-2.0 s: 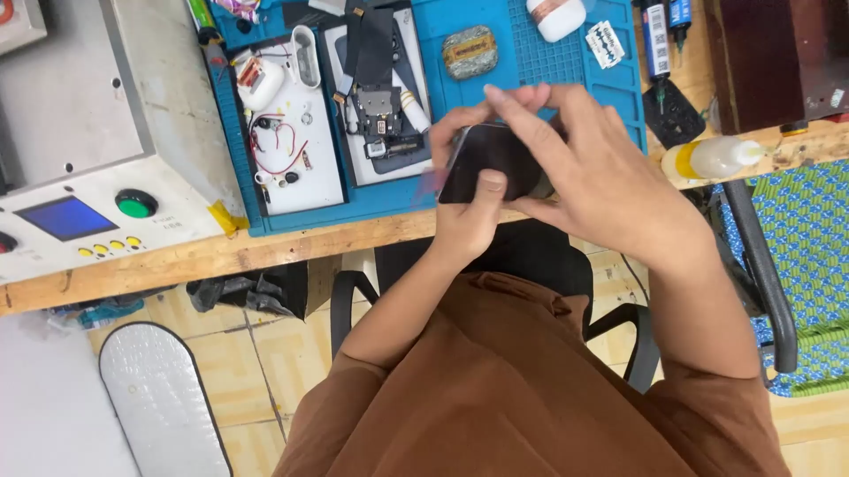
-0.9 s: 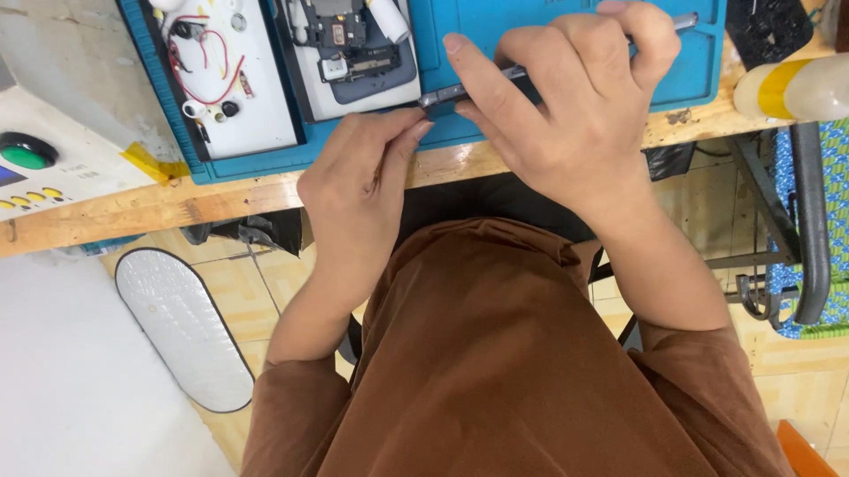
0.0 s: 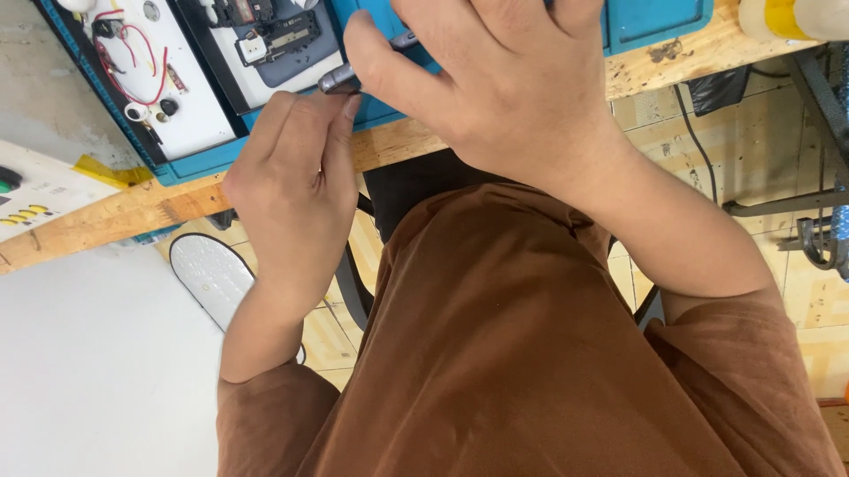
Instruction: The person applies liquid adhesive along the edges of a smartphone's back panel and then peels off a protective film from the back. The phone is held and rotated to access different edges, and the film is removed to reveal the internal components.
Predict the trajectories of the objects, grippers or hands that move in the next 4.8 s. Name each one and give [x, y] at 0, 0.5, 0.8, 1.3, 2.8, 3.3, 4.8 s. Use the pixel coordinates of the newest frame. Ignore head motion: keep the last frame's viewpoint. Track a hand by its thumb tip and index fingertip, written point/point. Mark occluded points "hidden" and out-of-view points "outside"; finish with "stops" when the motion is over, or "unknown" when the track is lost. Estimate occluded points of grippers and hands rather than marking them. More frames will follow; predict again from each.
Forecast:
black smartphone: [444, 32] [441, 29] [431, 33] [421, 26] [416, 25] [421, 24] [429, 23]
left hand: [340, 97]/[348, 104] [340, 110]/[345, 99] [334, 105]/[340, 109] [334, 96]/[316, 120] [336, 95]/[327, 133] [344, 101]/[333, 113] [355, 86]/[354, 110]
right hand: [423, 8]/[375, 37] outside/[373, 29] outside/[374, 34] outside/[366, 30] outside/[365, 22] outside/[366, 20] outside/[377, 17]

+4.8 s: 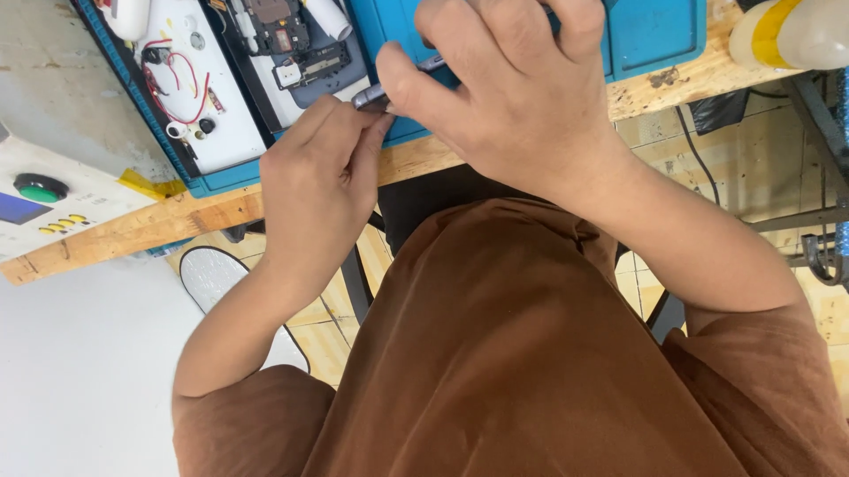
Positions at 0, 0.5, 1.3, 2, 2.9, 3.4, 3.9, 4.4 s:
black smartphone: [451, 64] [478, 58] [487, 51] [490, 52] [446, 79] [390, 68] [345, 85] [282, 86]
squeeze bottle with yellow band: [791, 34] [791, 34] [791, 34] [791, 34] [791, 34] [791, 34] [709, 137] [330, 157]
thin pink plastic film: hidden hidden hidden hidden hidden [287, 60] [223, 61] [199, 102]
left hand: [380, 115]/[378, 136] [374, 134]/[376, 126] [383, 130]/[386, 131] [383, 120]/[385, 118] [457, 273]/[340, 51] [356, 65]/outside [216, 102]/outside [172, 91]/outside
right hand: [450, 26]/[405, 58] [381, 111]/[417, 59] [381, 108]/[426, 61] [384, 111]/[427, 64] [439, 49]/outside [848, 172]/outside [638, 161]/[719, 44] [282, 178]/[284, 114]

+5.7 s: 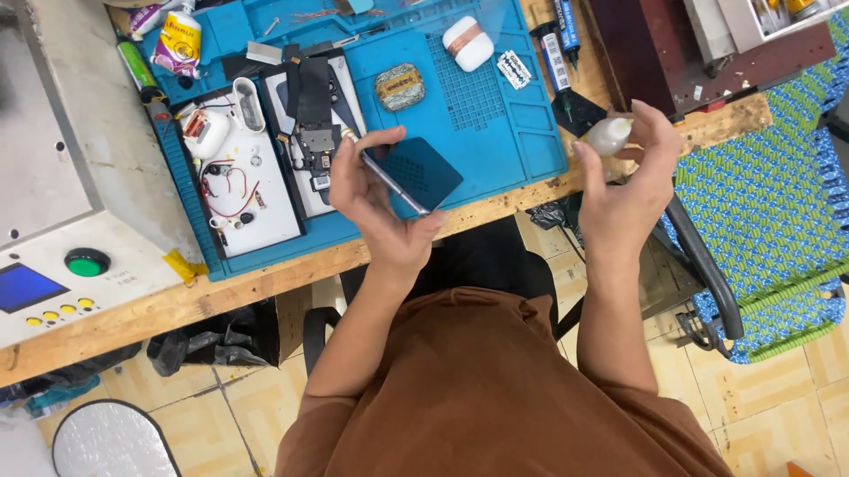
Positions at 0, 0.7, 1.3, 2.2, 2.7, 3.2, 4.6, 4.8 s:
black smartphone: [414, 175] [416, 164] [426, 150] [432, 153] [424, 155] [429, 153] [421, 164] [426, 162]
left hand: [437, 220]/[348, 148] [457, 188]/[449, 152] [470, 176]/[463, 146] [476, 179]/[458, 135] [465, 180]/[447, 143] [463, 176]/[465, 152] [438, 172]/[466, 154] [411, 175]/[456, 146]
right hand: [578, 139]/[636, 105] [438, 179]/[451, 181] [463, 150]/[466, 166] [474, 166]/[498, 173] [463, 167]/[457, 164] [476, 169]/[488, 181] [469, 204]/[468, 201] [477, 190]/[464, 201]

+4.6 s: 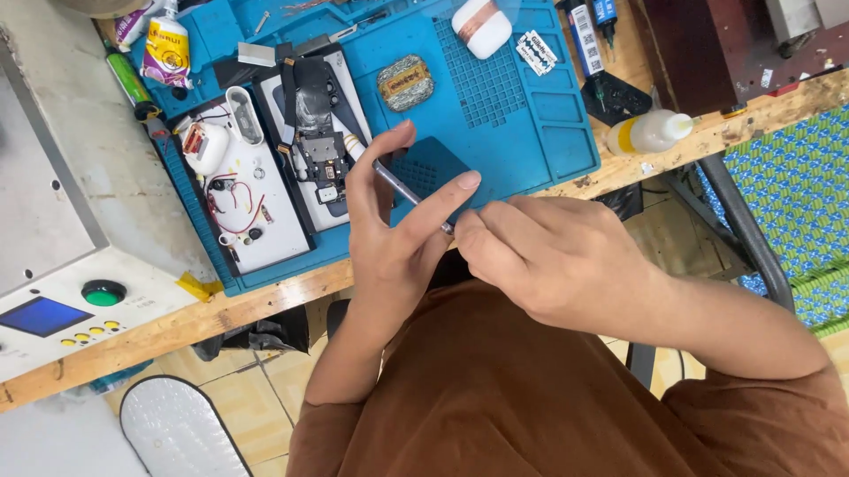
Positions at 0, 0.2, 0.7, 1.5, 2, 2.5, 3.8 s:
black smartphone: [422, 186] [427, 183] [432, 178] [440, 163] [431, 155] [415, 148] [394, 158]
squeeze bottle with yellow band: [649, 133] [649, 133] [649, 133] [649, 133] [649, 133] [659, 134] [468, 241]
thin pink plastic film: hidden hidden hidden hidden [484, 214] [421, 221] [406, 213]
left hand: [443, 189]/[471, 177] [413, 193]/[459, 169] [445, 183]/[449, 159] [477, 192]/[470, 138] [431, 198]/[406, 140] [334, 177]/[400, 115] [322, 118]/[360, 107]
right hand: [476, 232]/[476, 227] [485, 217]/[471, 227] [482, 216]/[474, 218] [490, 197]/[485, 186] [619, 249]/[662, 193] [633, 122]/[689, 115] [439, 246]/[454, 197]

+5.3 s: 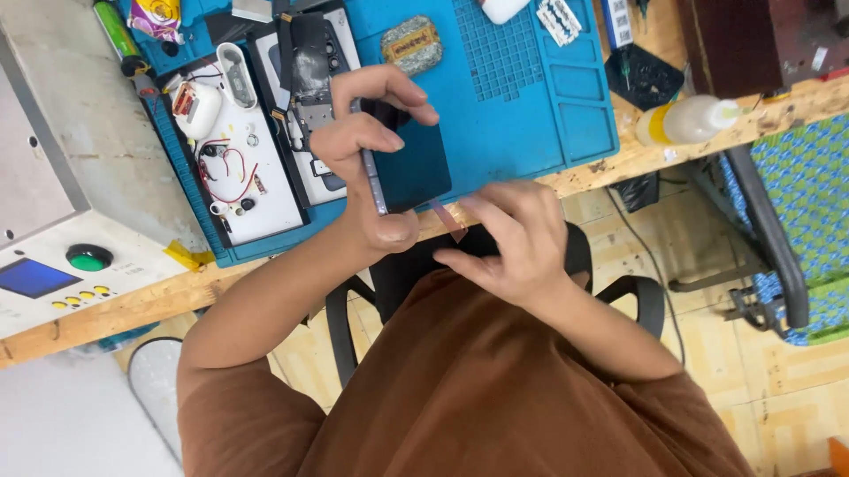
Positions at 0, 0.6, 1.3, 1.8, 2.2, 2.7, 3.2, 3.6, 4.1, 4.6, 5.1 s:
black smartphone: [405, 156] [417, 160] [415, 164] [419, 162] [413, 166] [426, 161] [414, 167] [420, 165] [364, 146] [342, 140] [348, 140]
squeeze bottle with yellow band: [685, 121] [685, 121] [685, 121] [685, 121] [685, 121] [685, 121] [685, 121] [685, 121] [685, 121] [685, 130] [467, 240]
thin pink plastic film: [448, 221] [437, 211] [441, 211] [442, 208] [442, 208] [444, 209] [443, 209] [444, 209] [409, 222] [373, 229] [375, 222]
left hand: [393, 217]/[407, 142] [413, 256]/[404, 155] [399, 195]/[397, 166] [421, 244]/[399, 161] [405, 182]/[392, 166] [424, 242]/[403, 157] [403, 213]/[395, 164] [409, 226]/[401, 159] [302, 191]/[340, 98] [249, 149]/[336, 83] [240, 113]/[314, 69]
right hand: [436, 255]/[466, 201] [457, 208]/[447, 197] [468, 196]/[452, 194] [474, 192]/[456, 191] [476, 191]/[457, 193] [477, 190]/[461, 193] [479, 187]/[462, 195] [475, 188]/[463, 196] [672, 252]/[673, 252] [648, 114]/[703, 118] [436, 250]/[447, 206]

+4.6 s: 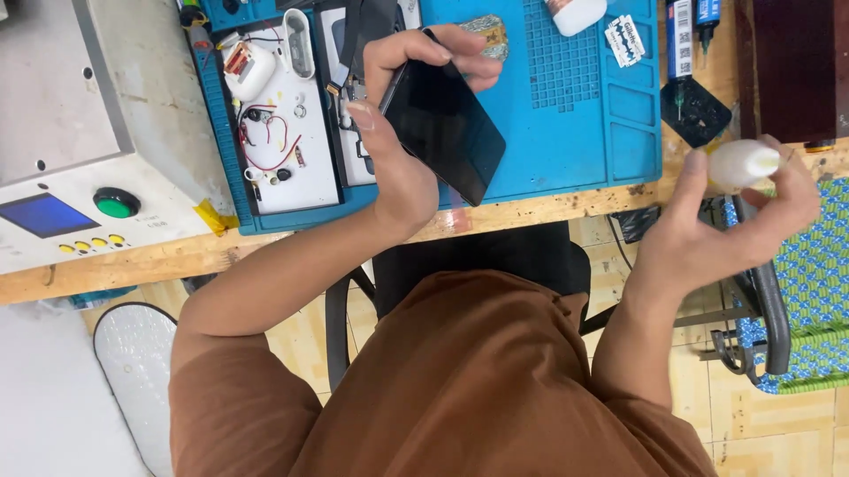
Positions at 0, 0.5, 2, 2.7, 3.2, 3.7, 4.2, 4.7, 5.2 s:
black smartphone: [442, 119] [437, 122] [438, 121] [482, 144] [510, 183] [490, 195] [476, 201] [469, 202] [468, 201]
squeeze bottle with yellow band: [736, 166] [508, 241] [497, 237] [745, 167] [758, 168] stops
thin pink plastic film: [454, 212] [447, 207] [444, 203] [519, 222] [512, 228] hidden hidden hidden hidden
left hand: [355, 112]/[444, 63] [342, 76]/[417, 46] [349, 67]/[405, 47] [445, 190]/[463, 115] [501, 255]/[502, 170] [488, 182]/[486, 141] [465, 202]/[487, 153] [453, 210]/[478, 161] [453, 199]/[476, 153]
right hand: [708, 145]/[771, 155] [481, 247]/[501, 204] [469, 240]/[492, 197] [713, 166]/[786, 163] [498, 248]/[520, 211] [532, 227]/[518, 229] [536, 224]/[519, 228] [536, 223]/[520, 228] [523, 229]/[511, 226]

